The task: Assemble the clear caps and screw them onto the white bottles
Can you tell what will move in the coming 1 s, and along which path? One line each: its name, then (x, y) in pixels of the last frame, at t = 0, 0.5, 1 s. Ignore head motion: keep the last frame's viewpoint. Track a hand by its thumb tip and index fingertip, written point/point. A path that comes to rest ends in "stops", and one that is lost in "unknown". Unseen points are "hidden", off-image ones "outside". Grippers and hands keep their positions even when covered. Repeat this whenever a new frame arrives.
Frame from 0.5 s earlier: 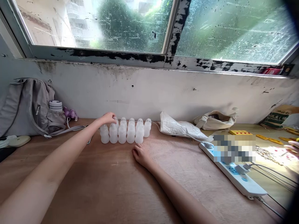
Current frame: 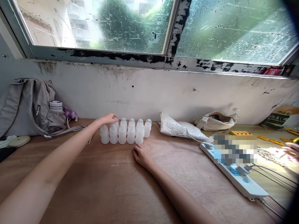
left hand: (119, 120)/(117, 118) (104, 114)/(107, 113) (94, 140)/(92, 135)

